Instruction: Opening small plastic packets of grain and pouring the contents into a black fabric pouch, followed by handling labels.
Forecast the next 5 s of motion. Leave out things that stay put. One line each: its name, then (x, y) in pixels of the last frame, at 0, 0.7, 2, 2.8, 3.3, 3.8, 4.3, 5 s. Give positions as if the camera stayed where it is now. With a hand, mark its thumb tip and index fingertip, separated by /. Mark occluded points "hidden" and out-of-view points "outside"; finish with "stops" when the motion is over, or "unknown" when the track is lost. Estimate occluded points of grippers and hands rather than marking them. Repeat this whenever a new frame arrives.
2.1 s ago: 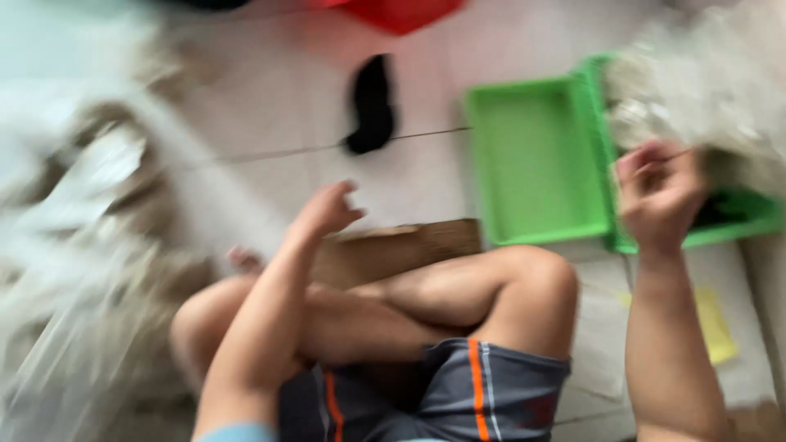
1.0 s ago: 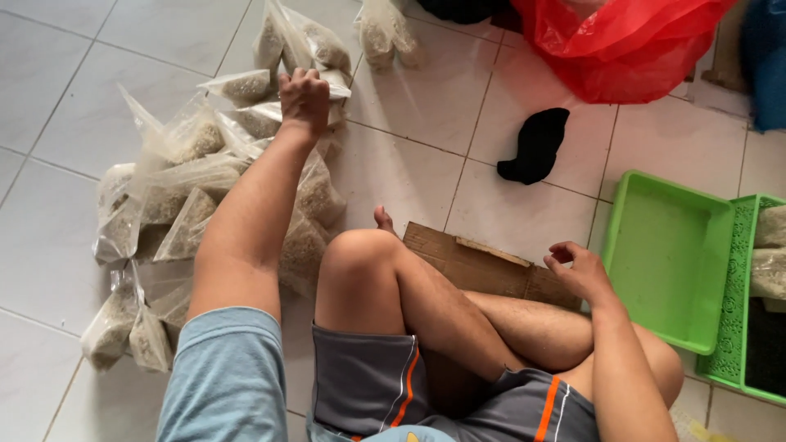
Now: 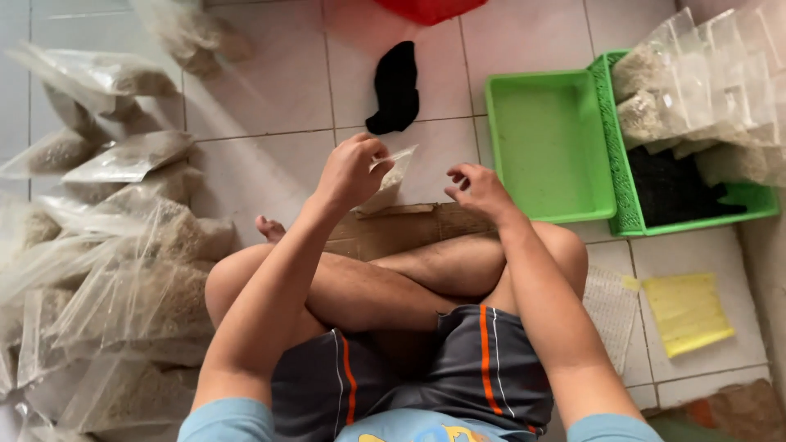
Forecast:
black fabric cloth: (394, 90) (396, 86) (413, 151) (389, 146) (386, 130) (392, 142) (383, 129) (392, 141)
clear plastic packet of grain: (387, 182) (349, 133) (364, 142) (372, 155) (382, 147) (381, 151) (376, 150) (379, 157)
left hand: (389, 166)/(384, 159) (346, 148)/(334, 124) (361, 150)/(359, 142) (347, 119)/(364, 134) (358, 121)/(393, 140) (350, 98)/(377, 116) (341, 121)/(376, 122) (341, 106)/(361, 124)
right hand: (446, 192)/(448, 175) (398, 100)/(427, 104) (427, 131)/(417, 131) (393, 166)/(392, 135) (395, 152)/(402, 122) (391, 158)/(403, 129) (397, 161)/(385, 137) (401, 159)/(398, 147)

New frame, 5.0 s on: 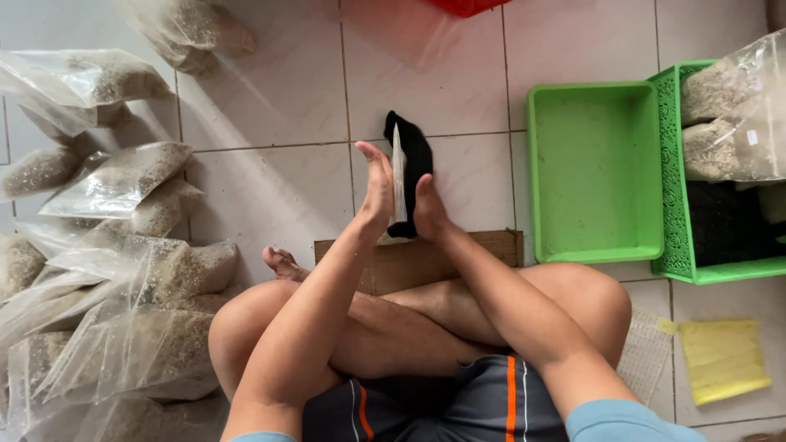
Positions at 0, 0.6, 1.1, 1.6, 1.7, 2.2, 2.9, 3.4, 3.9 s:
clear plastic packet of grain: (398, 174) (401, 178) (406, 180) (391, 175) (397, 178) (386, 172) (396, 181) (401, 179) (381, 180)
left hand: (356, 130)/(377, 135) (366, 123)/(397, 135) (367, 131)/(398, 139) (343, 135)/(367, 139) (356, 129)/(383, 137) (337, 134)/(363, 140) (373, 120)/(381, 124) (358, 128)/(380, 145) (327, 129)/(369, 141)
right hand: (423, 177)/(419, 155) (416, 180)/(412, 159) (430, 194)/(417, 174) (419, 169)/(405, 155) (419, 183)/(383, 176) (411, 169)/(422, 151) (420, 166)/(395, 163) (403, 209)/(415, 182) (401, 185)/(394, 167)

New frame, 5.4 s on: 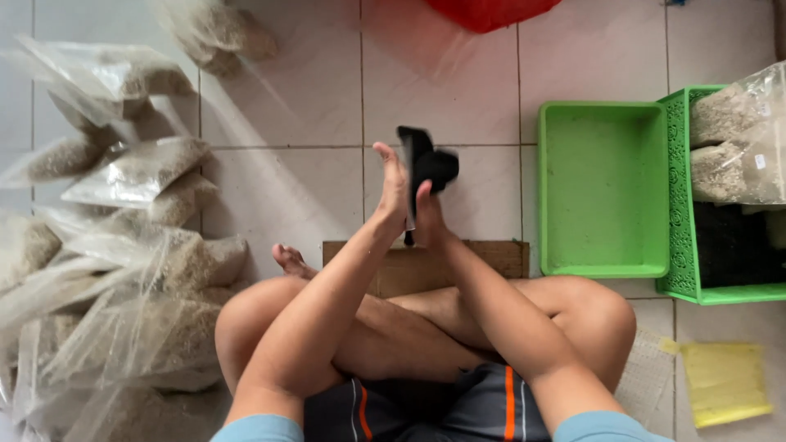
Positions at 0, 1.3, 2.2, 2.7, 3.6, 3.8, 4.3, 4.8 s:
black fabric cloth: (426, 167) (440, 165) (429, 179) (432, 185) (415, 189) (424, 183) (413, 188) (436, 167)
clear plastic packet of grain: (408, 190) (421, 173) (399, 158) (381, 168) (393, 184) (397, 179) (395, 185) (403, 158)
left hand: (374, 140)/(405, 147) (466, 177)/(399, 163) (397, 154)/(408, 172) (364, 149)/(376, 151) (380, 124)/(364, 128) (376, 124)/(364, 129) (370, 125)/(364, 133) (371, 126)/(365, 138)
right hand: (425, 183)/(403, 173) (467, 180)/(445, 167) (410, 214)/(397, 207) (424, 200)/(423, 175) (385, 213)/(386, 205) (394, 202)/(409, 194) (398, 226)/(392, 214) (418, 194)/(424, 198)

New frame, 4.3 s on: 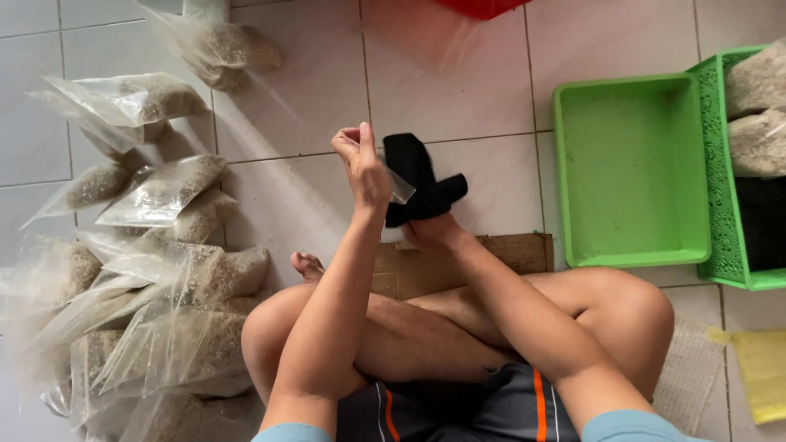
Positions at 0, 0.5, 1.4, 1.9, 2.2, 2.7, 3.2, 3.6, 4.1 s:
black fabric cloth: (420, 183) (447, 158) (461, 169) (486, 170) (458, 175) (437, 164) (415, 178) (420, 187) (447, 165)
clear plastic packet of grain: (395, 183) (400, 155) (406, 166) (414, 158) (402, 159) (413, 172) (389, 186) (396, 182) (421, 164)
left hand: (364, 124)/(360, 132) (362, 126)/(361, 137) (393, 118)/(385, 130) (417, 178)/(410, 139) (398, 160)/(405, 143) (409, 125)/(421, 132) (388, 122)/(415, 132) (393, 128)/(417, 144) (408, 195)/(415, 136)
right hand: (407, 223)/(400, 211) (429, 187)/(437, 191) (428, 226)/(442, 219) (484, 234)/(499, 213) (481, 199)/(457, 179) (423, 190)/(417, 184) (412, 195)/(408, 189) (416, 203)/(414, 196) (432, 186)/(432, 178)

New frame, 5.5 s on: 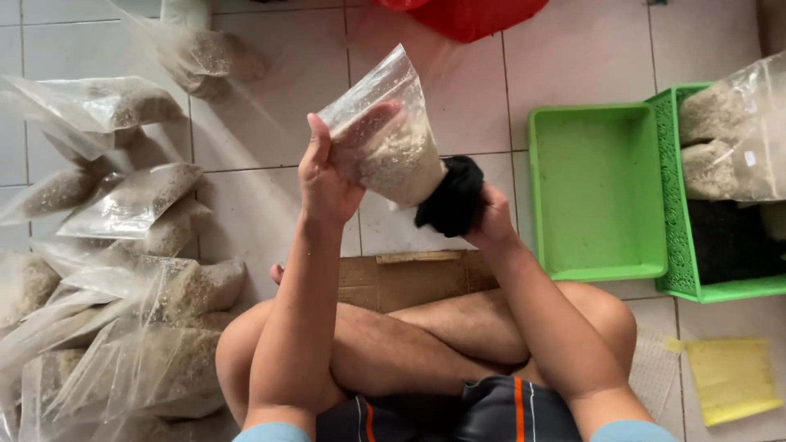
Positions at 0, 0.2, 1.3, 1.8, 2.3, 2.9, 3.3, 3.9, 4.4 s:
black fabric cloth: (454, 196) (452, 191) (449, 193) (472, 180) (458, 197) (458, 196) (462, 198) (467, 195) (450, 187)
clear plastic packet of grain: (387, 135) (393, 131) (396, 142) (375, 132) (401, 153) (389, 142) (393, 159) (384, 135) (368, 133)
left hand: (301, 112)/(381, 99) (316, 118)/(381, 104) (371, 148)/(393, 149) (332, 124)/(366, 117) (379, 152)/(405, 163) (360, 142)/(388, 149) (362, 164)/(384, 174) (343, 131)/(374, 137) (310, 135)/(338, 114)
right hand: (467, 191)/(451, 168) (470, 175)/(458, 180) (454, 188)/(442, 182) (455, 200)/(452, 202) (458, 177)/(452, 191) (456, 179)/(459, 195) (458, 185)/(451, 197) (466, 190)/(469, 201) (415, 203)/(425, 213)

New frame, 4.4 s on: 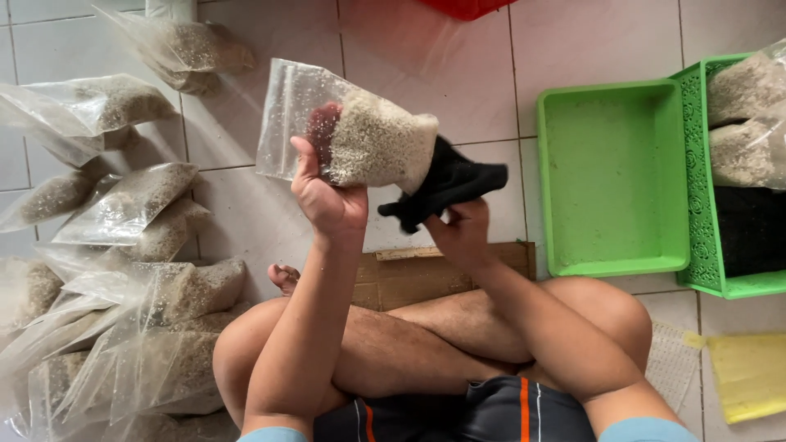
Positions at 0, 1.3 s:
black fabric cloth: (446, 184) (436, 200)
clear plastic packet of grain: (352, 131) (372, 153)
left hand: (289, 138)/(318, 112) (315, 165)/(336, 136)
right hand: (408, 203)/(419, 214) (435, 215)/(439, 214)

